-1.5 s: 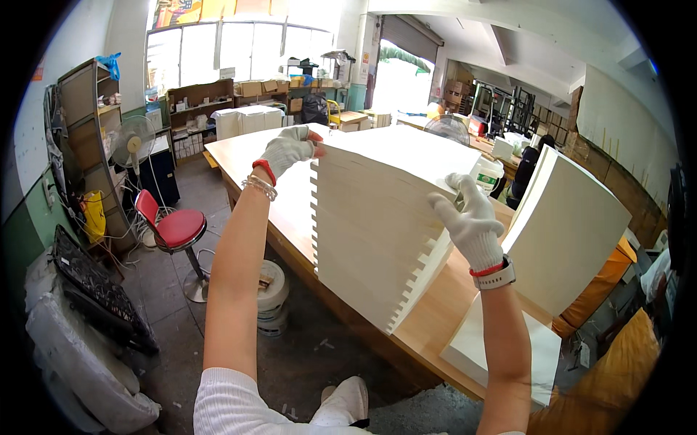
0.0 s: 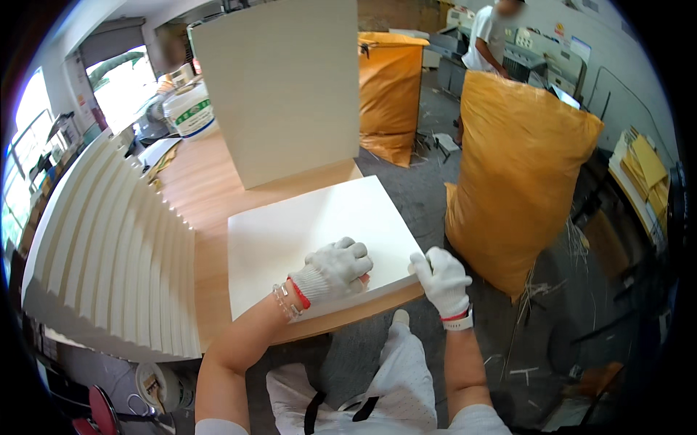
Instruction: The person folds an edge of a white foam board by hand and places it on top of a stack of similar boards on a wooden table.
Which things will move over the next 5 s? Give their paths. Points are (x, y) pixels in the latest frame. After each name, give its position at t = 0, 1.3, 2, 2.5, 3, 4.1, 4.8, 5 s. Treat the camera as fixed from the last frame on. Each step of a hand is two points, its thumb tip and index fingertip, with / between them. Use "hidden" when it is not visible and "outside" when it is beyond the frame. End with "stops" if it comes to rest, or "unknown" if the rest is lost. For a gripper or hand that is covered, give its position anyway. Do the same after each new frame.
left hand: (361, 277)/(358, 271) (363, 291)/(372, 267) stops
right hand: (411, 266)/(423, 266) (404, 241)/(405, 226) (404, 241)/(406, 226) (404, 241)/(405, 226) (404, 243)/(404, 227) (404, 243)/(404, 231) stops

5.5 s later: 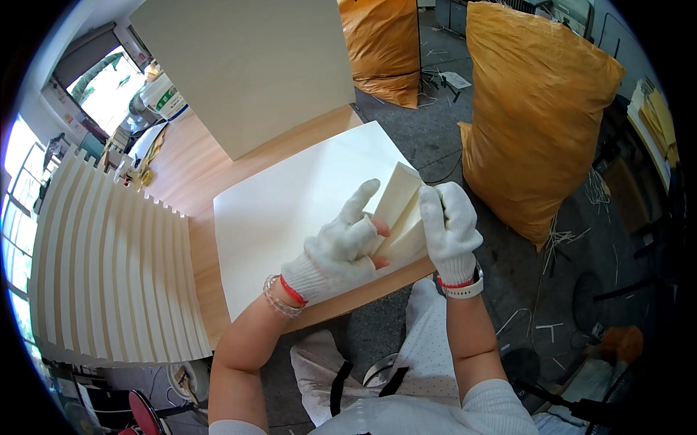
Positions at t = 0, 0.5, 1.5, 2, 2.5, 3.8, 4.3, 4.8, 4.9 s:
left hand: (378, 261)/(382, 234) (371, 258)/(384, 240) (374, 258)/(388, 232) (365, 252)/(388, 237) (367, 252)/(388, 238) (369, 256)/(388, 237) (366, 255)/(390, 240) (377, 259)/(384, 239) (373, 257)/(386, 238)
right hand: (424, 200)/(422, 193) (421, 206)/(422, 191) (423, 201)/(423, 199) (421, 200)/(428, 208) stops

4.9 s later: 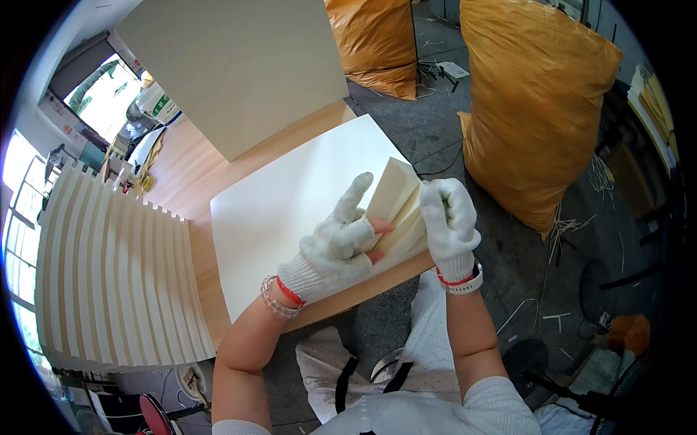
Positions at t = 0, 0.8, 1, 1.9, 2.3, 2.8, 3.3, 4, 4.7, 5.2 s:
bundle of white sheets: (309, 210) (311, 209) (310, 209) (314, 207) (285, 171) (157, 176) (99, 3) (46, 190) (60, 240) (60, 246)
left hand: (371, 253)/(382, 233) (369, 253)/(385, 229) (364, 249)/(388, 230) (382, 255)/(389, 222) (294, 201)/(281, 144) (108, 243)/(85, 229) unknown
right hand: (422, 193)/(428, 201) (422, 193)/(428, 201) (422, 191)/(429, 198) (389, 256)/(386, 238) (311, 293)/(296, 276) (265, 322)/(246, 308) (167, 297)/(146, 224) (30, 231)/(36, 219) (49, 315)/(47, 275) (49, 319)/(45, 293)

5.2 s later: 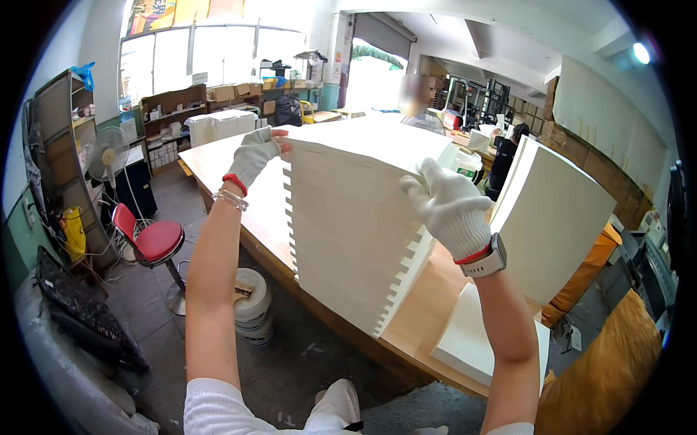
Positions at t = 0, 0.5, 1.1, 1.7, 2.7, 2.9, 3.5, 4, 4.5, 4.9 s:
left hand: (283, 144)/(286, 135) (262, 158)/(247, 147) (475, 357)/(482, 351) (499, 379)/(502, 375) (504, 374)/(523, 363) (502, 380)/(518, 374) stops
right hand: (404, 180)/(422, 174) (448, 265)/(454, 247) (530, 387)/(534, 386) (532, 372)/(536, 383) (542, 373)/(551, 362) stops

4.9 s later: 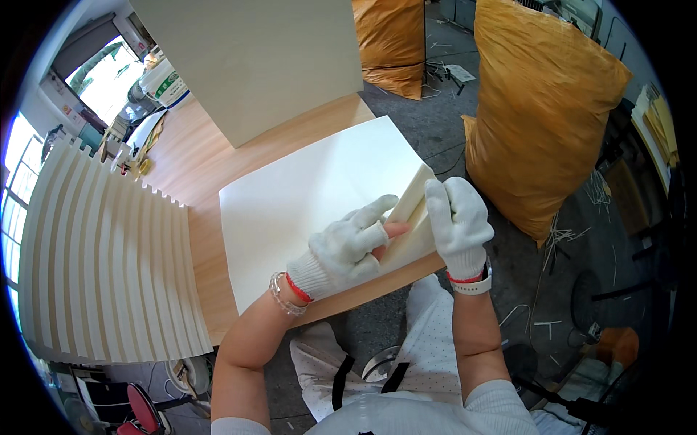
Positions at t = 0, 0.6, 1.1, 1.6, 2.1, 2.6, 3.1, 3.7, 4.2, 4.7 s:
right hand: (433, 197)/(430, 181) (432, 199)/(432, 182) (433, 198)/(431, 182) (431, 198)/(432, 191) (432, 200)/(433, 189) (435, 195)/(436, 195) (435, 193)/(436, 197) (435, 193)/(438, 203) stops

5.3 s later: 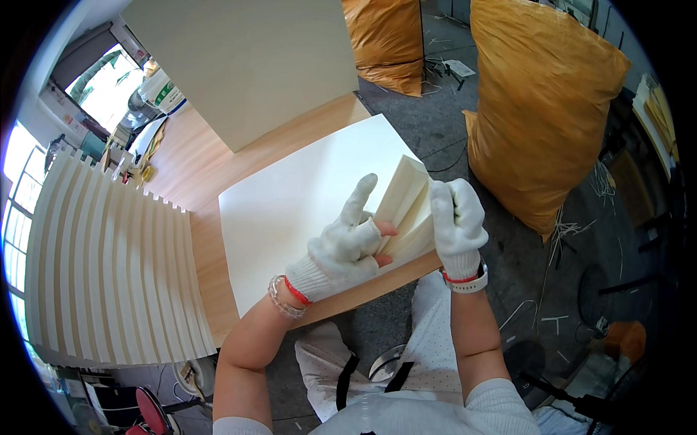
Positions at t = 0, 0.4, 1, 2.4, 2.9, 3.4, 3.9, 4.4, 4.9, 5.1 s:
bundle of white sheets: (320, 209) (321, 208) (321, 208) (321, 206) (320, 206) (322, 206) (321, 204) (164, 180) (94, 206) hidden
left hand: (379, 257)/(389, 236) (379, 257)/(389, 237) (372, 252)/(392, 235) (379, 261)/(389, 240) (371, 251)/(393, 237) (380, 261)/(389, 239) (383, 252)/(396, 220) (194, 233)/(153, 198) (92, 223)/(70, 207) unknown
right hand: (433, 189)/(438, 203) (432, 186)/(438, 201) (431, 187)/(438, 201) (432, 187)/(435, 197) (430, 191)/(436, 201) (434, 189)/(438, 199) (396, 250)/(391, 234) (278, 317)/(265, 297) (275, 322)/(257, 295) (208, 304)/(197, 241)

